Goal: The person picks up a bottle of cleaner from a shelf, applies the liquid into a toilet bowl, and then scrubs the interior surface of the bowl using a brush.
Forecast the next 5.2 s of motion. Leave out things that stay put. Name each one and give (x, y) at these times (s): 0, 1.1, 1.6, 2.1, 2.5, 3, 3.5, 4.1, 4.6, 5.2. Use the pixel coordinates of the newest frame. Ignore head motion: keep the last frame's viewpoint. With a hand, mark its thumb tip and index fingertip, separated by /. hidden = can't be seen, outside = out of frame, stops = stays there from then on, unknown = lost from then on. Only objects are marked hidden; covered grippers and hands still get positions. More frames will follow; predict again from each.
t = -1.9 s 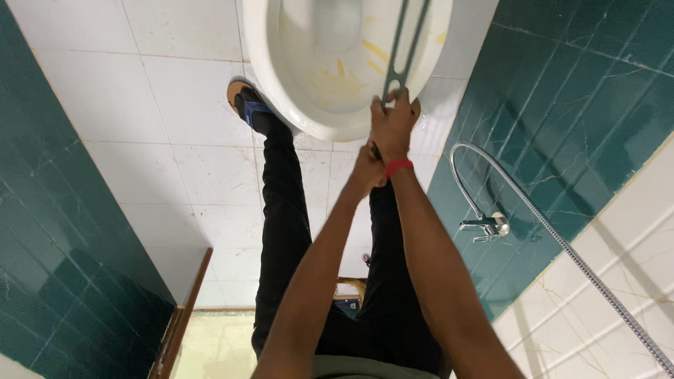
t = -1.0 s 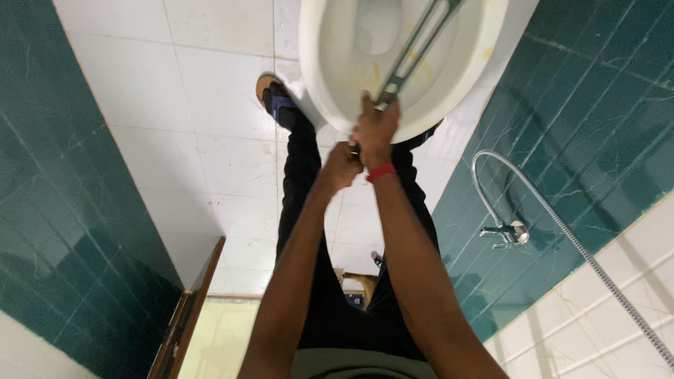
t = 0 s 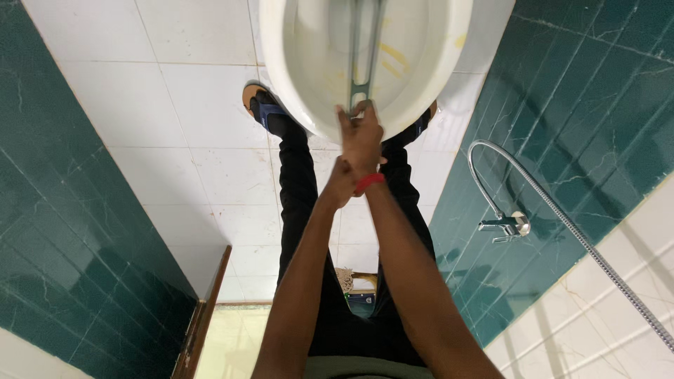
green-bristled toilet brush: (363, 58) (431, 88) (409, 95) (417, 116) (399, 163) (356, 175) (348, 168) (354, 128) (369, 90) (363, 104)
left hand: (365, 166)/(364, 163) (409, 195)/(404, 196) (413, 198)/(407, 196) (401, 192)/(406, 195) (406, 240)/(404, 240) (371, 244)/(369, 233) (355, 234)/(352, 232) (368, 206)/(357, 193) (422, 177)/(417, 176) (407, 180)/(408, 177)
right hand: (338, 106)/(354, 114) (389, 147)/(396, 153) (387, 155)/(399, 167) (385, 163)/(395, 168) (374, 206)/(388, 212) (335, 210)/(350, 210) (317, 208)/(331, 204) (336, 153)/(347, 160) (372, 135)/(391, 137) (377, 149)/(396, 144)

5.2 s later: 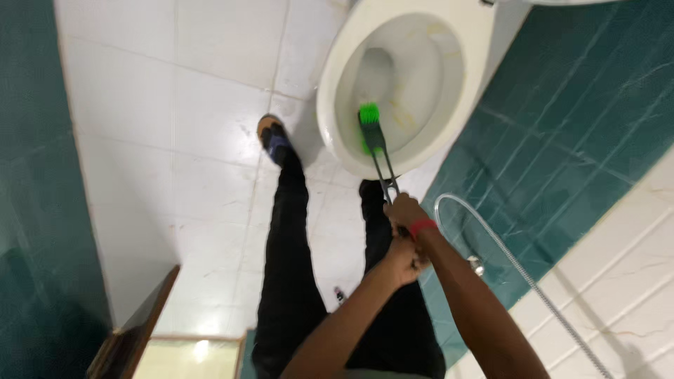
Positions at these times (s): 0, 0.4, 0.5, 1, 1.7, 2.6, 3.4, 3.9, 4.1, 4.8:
green-bristled toilet brush: (384, 168) (383, 158) (373, 164) (396, 156) (374, 107) (379, 98) (369, 103) (403, 119) (399, 125) (376, 109)
left hand: (418, 240)/(421, 238) (415, 222)/(420, 227) (397, 234)/(398, 238) (429, 212)/(440, 215) (365, 195)/(367, 199) (373, 167)/(367, 163) (360, 192)/(361, 207) (353, 213)/(350, 215) (349, 218)/(344, 220) (322, 201)/(323, 212)
right hand: (388, 208)/(404, 207) (392, 194)/(397, 203) (367, 204)/(374, 207) (403, 185)/(415, 181) (356, 148)/(359, 154) (356, 135)/(360, 143) (348, 147)/(353, 153) (364, 169)/(368, 167) (355, 177)/(360, 175) (329, 144)/(326, 147)

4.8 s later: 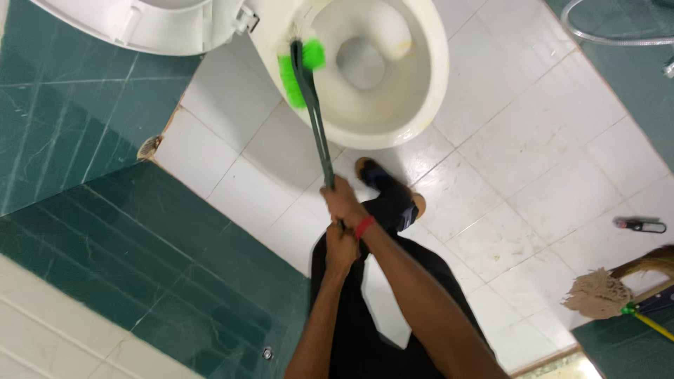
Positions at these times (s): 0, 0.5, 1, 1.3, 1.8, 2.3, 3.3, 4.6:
green-bristled toilet brush: (319, 132) (360, 114) (343, 89) (310, 120) (338, 94) (323, 124) (323, 106) (295, 126)
left hand: (350, 223)/(357, 230) (358, 213)/(357, 228) (328, 202)/(326, 212) (322, 226)/(324, 237) (317, 198)/(315, 207) (310, 224)/(311, 224) (323, 211)/(319, 217) (328, 221)/(337, 224)
right hand: (320, 184)/(323, 186) (343, 174)/(344, 180) (319, 155)/(321, 160) (297, 186)/(300, 186) (312, 140)/(314, 152) (300, 179)/(300, 185) (308, 166)/(317, 163) (301, 188)/(314, 175)

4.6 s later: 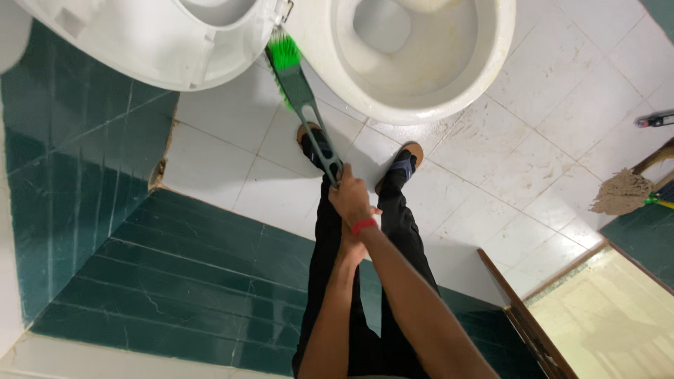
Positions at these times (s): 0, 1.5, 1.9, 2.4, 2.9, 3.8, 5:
green-bristled toilet brush: (313, 126) (304, 116) (328, 150) (357, 119) (393, 84) (455, 66) (396, 111)
left hand: (367, 214)/(375, 215) (373, 205)/(368, 200) (377, 238)/(374, 236) (390, 217)/(394, 231) (373, 182)/(371, 190) (435, 185)/(437, 193) (462, 181)/(466, 190)
right hand: (334, 189)/(344, 173) (331, 172)/(334, 168) (346, 208)/(347, 203) (360, 192)/(361, 184) (360, 147)/(370, 147) (426, 134)/(433, 133) (413, 161)/(419, 167)

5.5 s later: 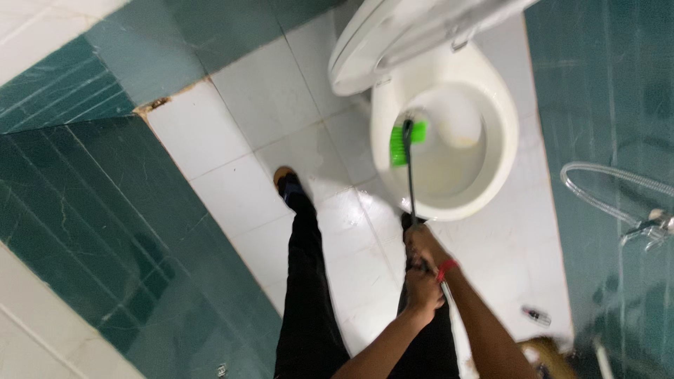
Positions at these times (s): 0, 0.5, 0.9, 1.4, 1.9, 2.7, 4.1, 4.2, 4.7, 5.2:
green-bristled toilet brush: (411, 187) (419, 182) (473, 184) (483, 189) (480, 184) (468, 176) (429, 205) (429, 201) (450, 186) (462, 179)
left hand: (437, 269)/(433, 282) (487, 247)/(487, 253) (553, 231)/(561, 240) (599, 213)/(608, 222) (582, 212)/(605, 202) (547, 195)/(570, 184) (465, 262)/(466, 275) (446, 264)/(441, 276) (468, 276)/(454, 260) (478, 270)/(466, 254)
right hand: (405, 230)/(410, 235) (441, 219)/(451, 225) (508, 218)/(519, 220) (532, 215)/(538, 219) (534, 208)/(544, 208) (521, 189)/(536, 194) (436, 224)/(449, 236) (426, 224)/(434, 237) (441, 221)/(443, 220) (450, 216)/(455, 210)

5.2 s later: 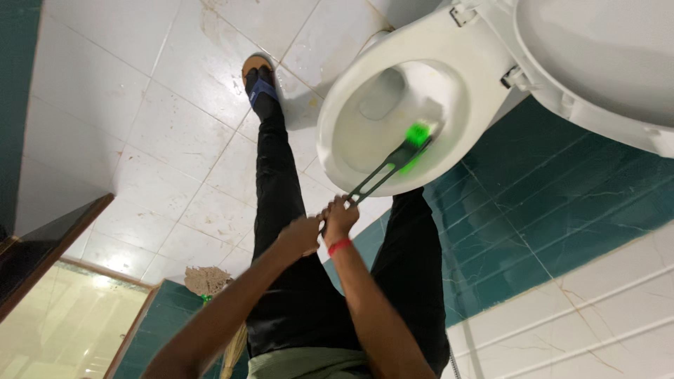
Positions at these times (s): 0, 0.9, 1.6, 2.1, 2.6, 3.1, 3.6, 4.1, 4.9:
green-bristled toilet brush: (375, 179) (406, 153) (411, 155) (416, 149) (412, 144) (396, 140) (397, 137) (394, 132) (403, 129)
left hand: (315, 244)/(317, 225) (387, 232)/(381, 224) (381, 236)/(370, 242) (383, 230)/(376, 234) (386, 226)/(378, 233) (359, 218)/(363, 220) (368, 215)/(370, 218) (371, 213)/(372, 216) (376, 214)/(377, 220)
right hand: (339, 192)/(344, 192) (379, 183)/(380, 186) (380, 187)/(382, 191) (386, 177)/(387, 179) (382, 174)/(382, 179) (375, 163)/(373, 169) (378, 163)/(375, 165) (376, 161)/(375, 163) (382, 159)/(379, 161)

